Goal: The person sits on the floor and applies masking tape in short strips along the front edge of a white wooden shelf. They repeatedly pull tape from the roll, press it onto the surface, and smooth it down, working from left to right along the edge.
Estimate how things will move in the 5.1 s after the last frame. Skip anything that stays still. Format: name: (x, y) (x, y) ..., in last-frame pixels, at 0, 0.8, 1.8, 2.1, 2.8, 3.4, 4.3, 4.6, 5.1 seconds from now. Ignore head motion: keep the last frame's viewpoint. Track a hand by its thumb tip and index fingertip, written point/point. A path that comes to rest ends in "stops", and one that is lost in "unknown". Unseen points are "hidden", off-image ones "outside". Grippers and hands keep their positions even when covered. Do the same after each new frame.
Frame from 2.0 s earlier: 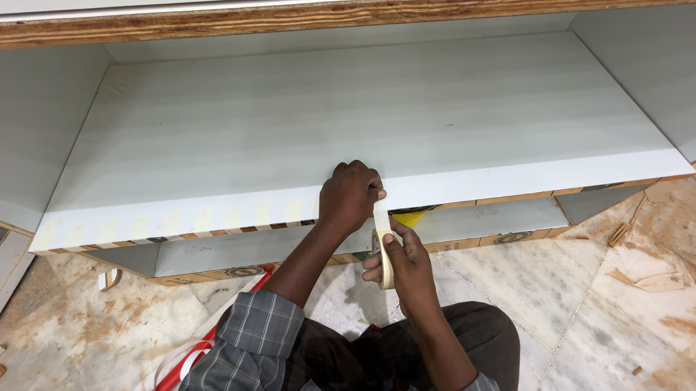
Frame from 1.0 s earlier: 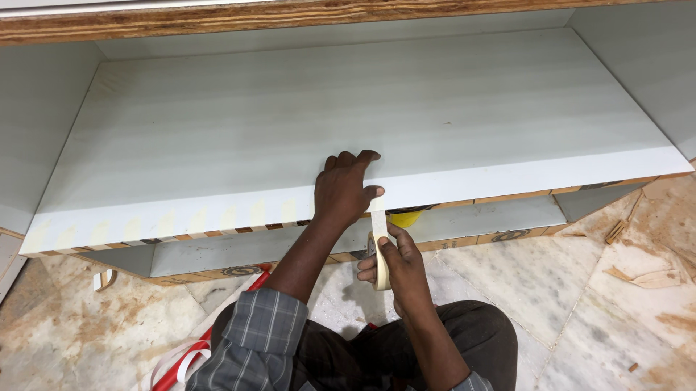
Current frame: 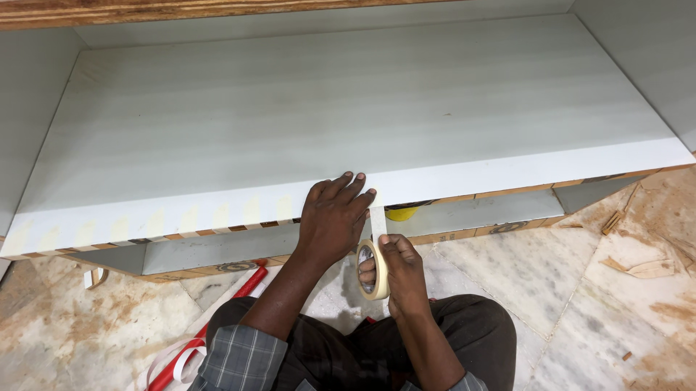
cream masking tape roll: (372, 269) (366, 233) (377, 231) (380, 230) (402, 299) (394, 265) (398, 255) (398, 257) (393, 262)
left hand: (365, 210)/(369, 192) (357, 216)/(364, 189) (359, 193)/(361, 183) (375, 222)/(362, 187) (407, 273)/(395, 249) (391, 197)/(383, 198) (393, 190)/(386, 188) (393, 192)/(380, 148) (386, 196)/(394, 166)
right hand: (384, 235)/(374, 242) (371, 211)/(366, 204) (380, 179)/(366, 178) (396, 208)/(380, 197) (406, 284)/(400, 256) (402, 239)/(397, 224) (404, 228)/(398, 218) (402, 232)/(397, 218) (401, 237)/(393, 235)

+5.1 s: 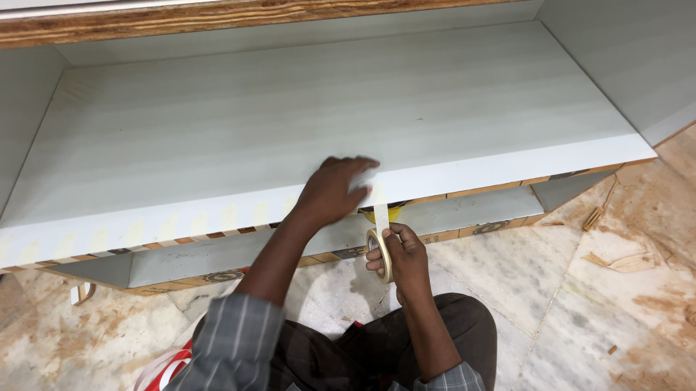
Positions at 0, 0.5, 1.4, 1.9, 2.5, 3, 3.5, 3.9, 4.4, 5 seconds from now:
cream masking tape roll: (380, 255) (372, 251) hidden hidden (384, 222) (369, 217) (418, 249) (441, 267) (417, 270) (411, 249)
left hand: (370, 191)/(376, 162) (365, 209)/(371, 180) (368, 206)/(375, 176) (369, 187)/(370, 182) (374, 219)/(364, 181) (371, 200)/(365, 181) (420, 192)/(425, 156) (440, 171)/(438, 172) (418, 253)/(410, 243) (401, 179)/(392, 181)
right hand: (386, 230)/(379, 229) (381, 228)/(370, 232) (378, 201)/(378, 192) (378, 190)/(373, 185) (395, 202)/(383, 191) (393, 185)/(382, 179) (444, 233)/(432, 222) (449, 254)/(448, 235) (416, 280)/(418, 234) (416, 224)/(409, 216)

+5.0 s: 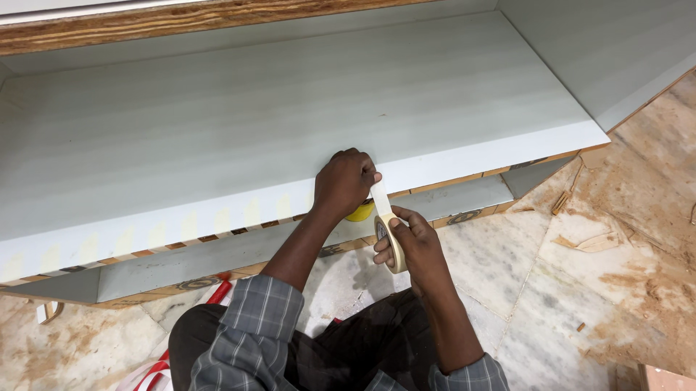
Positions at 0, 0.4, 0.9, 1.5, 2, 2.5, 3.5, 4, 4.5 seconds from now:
cream masking tape roll: (390, 243) (386, 242) (382, 242) (369, 248) (364, 233) hidden hidden hidden (422, 261)
left hand: (379, 175)/(369, 177) (374, 175)/(366, 175) (373, 178)/(364, 173) (376, 166)/(356, 145) (370, 198)/(365, 182) (369, 201)/(367, 174) (359, 187)/(365, 178) (388, 222)/(378, 179) (430, 212)/(433, 180)
right hand: (394, 219)/(387, 211) (387, 218)/(381, 209) (382, 221)/(381, 207) (379, 221)/(369, 221) (370, 208)/(360, 217) (369, 208)/(361, 201) (385, 186)/(375, 181) (394, 192)/(380, 183) (447, 249)/(438, 238)

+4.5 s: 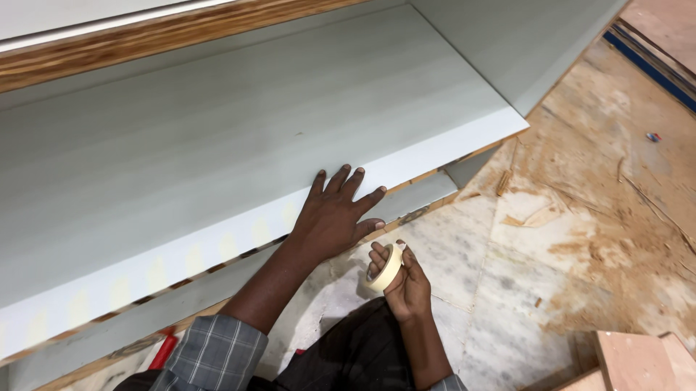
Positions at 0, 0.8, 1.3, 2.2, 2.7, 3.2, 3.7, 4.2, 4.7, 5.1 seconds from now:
cream masking tape roll: (384, 268) (378, 276) (382, 274) (378, 272) (384, 276) (386, 261) (380, 275) (381, 272) (393, 272) (404, 271)
left hand: (383, 224)/(380, 190) (431, 205)/(433, 168) (363, 223)/(369, 194) (440, 202)/(438, 156) (398, 249)/(367, 191) (522, 254)/(526, 216) (381, 207)/(380, 198) (431, 168)/(431, 168) (429, 251)/(426, 254) (374, 270)/(390, 265)
right hand: (406, 252)/(397, 242) (398, 263)/(390, 250) (402, 260)/(394, 248) (394, 261)/(390, 249) (398, 262)/(395, 252) (392, 261)/(385, 252) (394, 261)/(391, 252) (394, 256)/(390, 247) (402, 266)/(401, 251) (414, 260)/(415, 244)

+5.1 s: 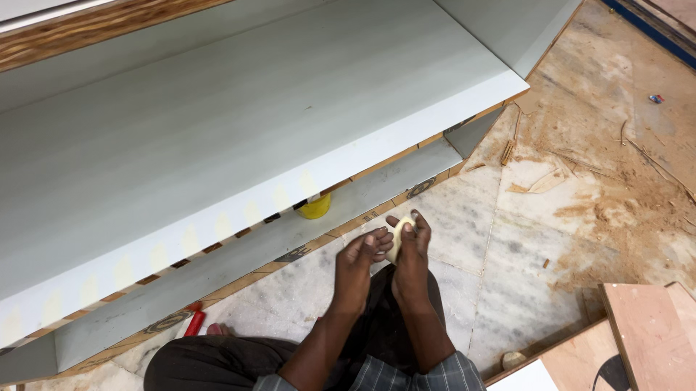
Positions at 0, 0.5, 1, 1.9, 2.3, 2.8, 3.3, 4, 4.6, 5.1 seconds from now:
cream masking tape roll: (400, 238) (365, 260) (338, 275) (327, 281) (330, 274) (328, 281) (324, 282) (318, 287) (305, 300) (356, 268)
left hand: (371, 236)/(386, 232) (356, 291)/(356, 259) (338, 322)/(342, 279) (310, 317)/(331, 288) (288, 300)/(298, 307) (262, 301)/(291, 286) (297, 312)/(290, 281) (291, 302)/(282, 281) (263, 299)/(286, 291) (314, 309)/(310, 299)
right hand: (408, 226)/(410, 212) (360, 257)/(376, 233) (340, 259)/(347, 249) (325, 257)/(331, 254) (315, 272)/(331, 249) (311, 281)/(327, 257) (310, 281)/(325, 258) (326, 273)/(325, 260) (289, 333)/(291, 312) (346, 268)/(354, 239)

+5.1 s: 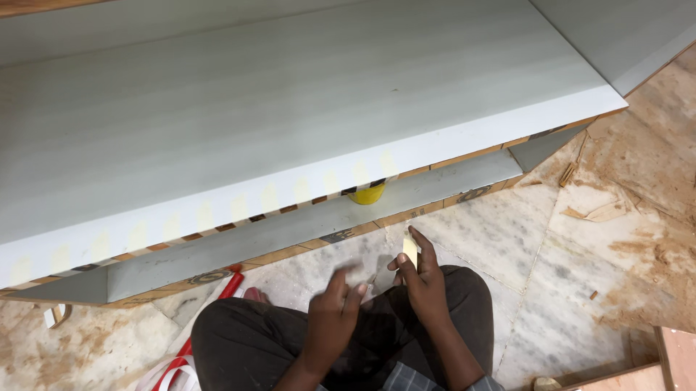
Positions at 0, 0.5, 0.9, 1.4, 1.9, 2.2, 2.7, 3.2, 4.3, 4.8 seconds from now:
cream masking tape roll: (409, 255) (417, 251) (423, 216) (418, 213) (413, 212) (402, 216) (394, 206) hidden (411, 187) (405, 186)
left hand: (364, 286)/(358, 277) (417, 228)/(411, 230) (412, 149)/(405, 149) (405, 147)/(398, 146) (403, 152)/(391, 124) (406, 136)/(389, 117) (405, 180)/(402, 145) (394, 161)/(399, 141) (415, 183)/(402, 143) (409, 161)/(400, 142)
right hand: (400, 253)/(410, 227) (412, 248)/(429, 214) (427, 190)/(420, 183) (422, 186)/(409, 180) (415, 187)/(406, 177) (408, 194)/(397, 190) (397, 183)/(389, 182) (389, 174)/(383, 172) (428, 171)/(414, 160) (437, 173)/(416, 158)

